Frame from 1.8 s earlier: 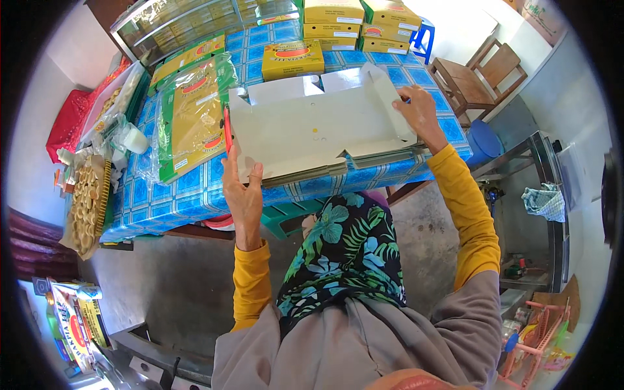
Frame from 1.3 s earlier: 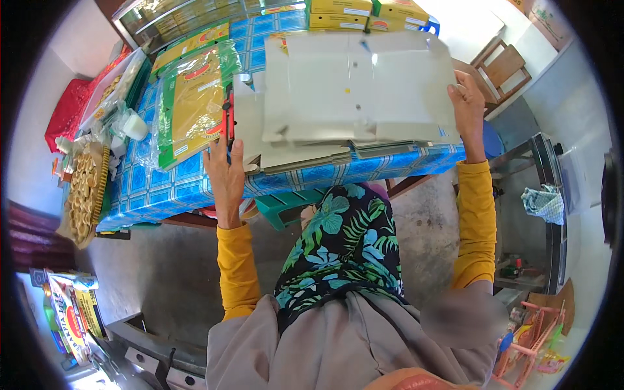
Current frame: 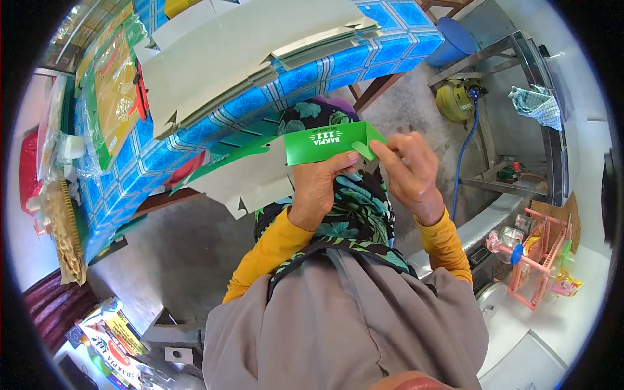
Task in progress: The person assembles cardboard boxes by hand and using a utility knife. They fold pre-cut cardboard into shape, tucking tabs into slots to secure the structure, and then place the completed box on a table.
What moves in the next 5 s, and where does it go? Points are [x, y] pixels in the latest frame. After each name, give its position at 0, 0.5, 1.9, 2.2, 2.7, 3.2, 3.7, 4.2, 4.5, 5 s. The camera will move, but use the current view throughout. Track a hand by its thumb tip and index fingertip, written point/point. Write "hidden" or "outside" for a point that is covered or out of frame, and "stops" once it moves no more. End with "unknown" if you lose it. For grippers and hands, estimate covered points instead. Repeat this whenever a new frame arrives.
yellow and green cardboard box: [283, 161] [281, 165] [283, 172] [279, 152] [330, 160] [338, 154] [338, 162] [336, 162] [336, 160] [332, 166]
left hand: [353, 155]/[347, 140] [348, 157]/[349, 149] [349, 161]/[349, 150] [333, 159]/[330, 145] [358, 190]/[363, 180] [341, 163]/[345, 160] [336, 174]/[340, 172] [334, 181]/[337, 178] [335, 182]/[341, 180] [331, 186]/[335, 188]
right hand: [387, 162]/[378, 143] [373, 168]/[371, 154] [368, 164]/[361, 150] [356, 160]/[357, 146] [353, 151]/[329, 138] [364, 160]/[371, 147] [357, 173]/[361, 169] [352, 186]/[358, 182] [349, 189]/[355, 186] [350, 195]/[349, 190]

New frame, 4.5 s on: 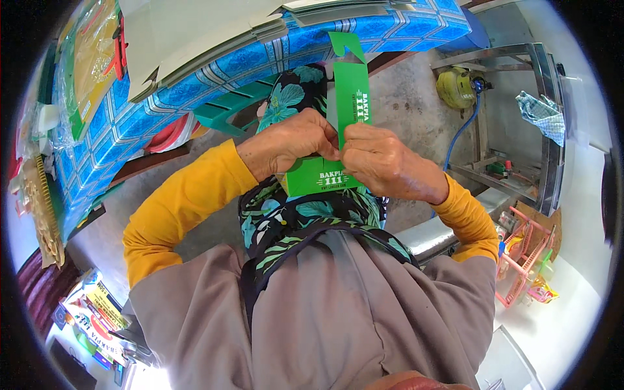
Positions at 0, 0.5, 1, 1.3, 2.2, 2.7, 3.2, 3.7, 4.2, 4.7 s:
yellow and green cardboard box: [341, 135] [337, 141] [327, 150] [329, 144] [317, 148] [330, 160] [299, 119] [295, 125] [296, 145] [292, 139]
left hand: [337, 159]/[343, 157] [332, 163]/[336, 165] [350, 120]/[345, 128] [345, 126]/[344, 128] [347, 131]/[352, 131] [362, 232]/[360, 227] [355, 139]/[356, 132] [341, 131]/[344, 127] [348, 156]/[353, 149] [339, 154]/[345, 146]
right hand: [354, 169]/[362, 168] [353, 175]/[354, 171] [391, 102]/[397, 86] [405, 95]/[404, 78] [366, 137]/[356, 125] [397, 123]/[393, 112] [383, 135]/[372, 117] [376, 161]/[371, 142] [360, 162]/[361, 150] [351, 165]/[358, 144]

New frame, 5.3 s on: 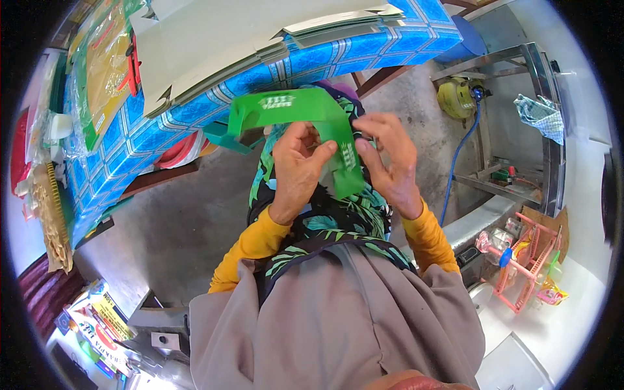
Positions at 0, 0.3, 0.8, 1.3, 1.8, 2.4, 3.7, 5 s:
yellow and green cardboard box: [307, 125] [335, 143] [352, 160] [337, 150] [346, 127] [336, 138] [343, 142] [321, 164]
left hand: [334, 145]/[331, 120] [329, 163]/[346, 140] [337, 164]/[346, 146] [338, 118]/[340, 115] [334, 120]/[335, 110] [349, 141]/[339, 120] [365, 134]/[367, 121] [336, 165]/[340, 154]
right hand: [354, 152]/[356, 129] [355, 132]/[328, 114] [373, 153]/[367, 140] [357, 165]/[352, 146] [377, 148]/[395, 126] [372, 153]/[369, 131] [369, 129]/[386, 111] [358, 147]/[354, 140]

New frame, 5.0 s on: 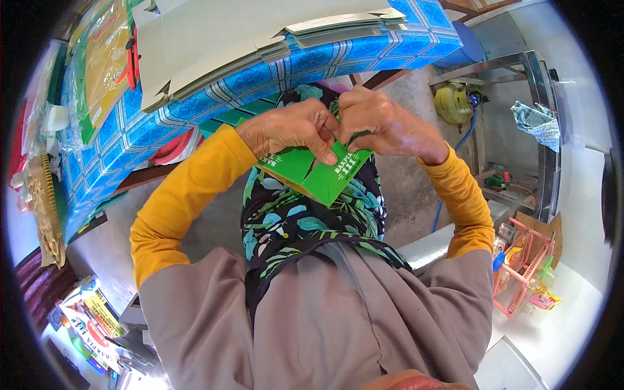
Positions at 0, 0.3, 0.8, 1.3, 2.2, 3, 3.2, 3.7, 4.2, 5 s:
yellow and green cardboard box: [317, 164] [316, 159] [343, 132] [335, 151] [318, 173] [320, 175] [321, 159] [301, 95] outside outside
yellow and green cardboard box: [249, 27] [249, 27] [249, 27] [249, 27] [249, 27] [249, 27] [249, 27] [249, 27] [249, 27] [257, 7]
left hand: [332, 165]/[336, 155] [337, 150]/[344, 140] [339, 69]/[358, 89] [301, 144]/[294, 129] [286, 147]/[287, 141] [295, 159]/[289, 146] [282, 141]/[289, 138] [245, 120]/[241, 88] outside [316, 29]/[304, 24]
right hand: [355, 148]/[351, 140] [351, 139]/[345, 133] [352, 132]/[362, 89] [367, 160]/[358, 130] [357, 161]/[351, 159] [327, 215]/[308, 176] [355, 192]/[338, 147] [397, 77]/[366, 47] [363, 107]/[345, 102] [397, 5]/[394, 5]

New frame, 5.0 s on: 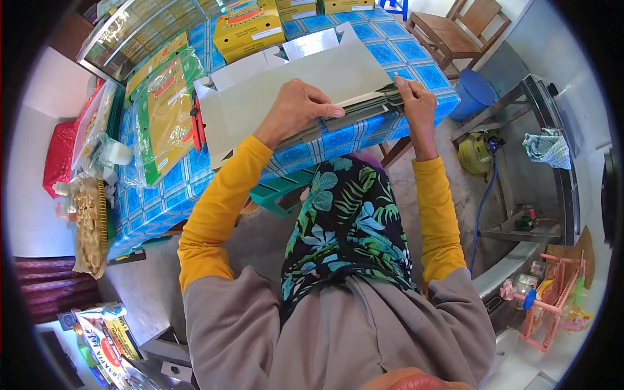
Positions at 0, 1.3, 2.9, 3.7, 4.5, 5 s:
yellow and green cardboard box: [293, 96] [395, 244] [346, 254] [349, 254] [351, 222] [355, 218]
left hand: [338, 113]/[330, 108] [361, 254]/[368, 254] [376, 237]/[382, 235] [377, 240]/[383, 238] [362, 180]/[364, 178] [364, 198]/[366, 193]
right hand: [400, 79]/[398, 78] [452, 223]/[450, 205] [399, 238]/[403, 235] [389, 246]/[395, 238] [361, 232]/[375, 211] [369, 217]/[377, 193]

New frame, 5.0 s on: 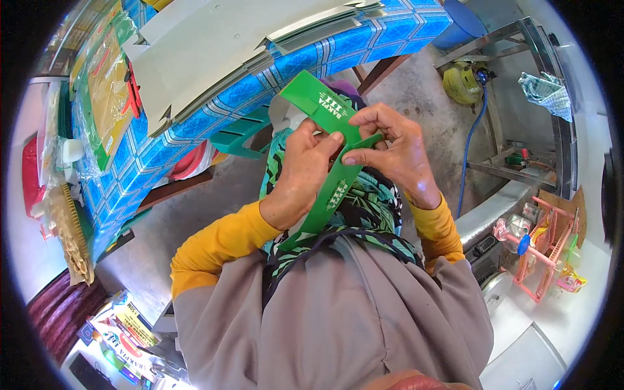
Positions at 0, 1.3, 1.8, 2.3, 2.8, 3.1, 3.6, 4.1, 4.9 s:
yellow and green cardboard box: [331, 156] [325, 142] [335, 133] [357, 133] [313, 155] [309, 139] [317, 152] [310, 161] [303, 153]
left hand: [340, 133]/[341, 127] [343, 136]/[346, 125] [342, 111]/[344, 103] [424, 168]/[421, 152] [375, 150]/[377, 142] [342, 133]/[345, 130] [361, 166]/[362, 155] [358, 174]/[362, 167] [358, 174]/[361, 167]
right hand: [348, 156]/[356, 126] [354, 134]/[358, 114] [354, 130]/[367, 98] [459, 109]/[436, 93] [391, 175]/[383, 145] [400, 176]/[396, 159] [383, 180]/[385, 165] [374, 185]/[376, 173] [375, 181]/[381, 171]

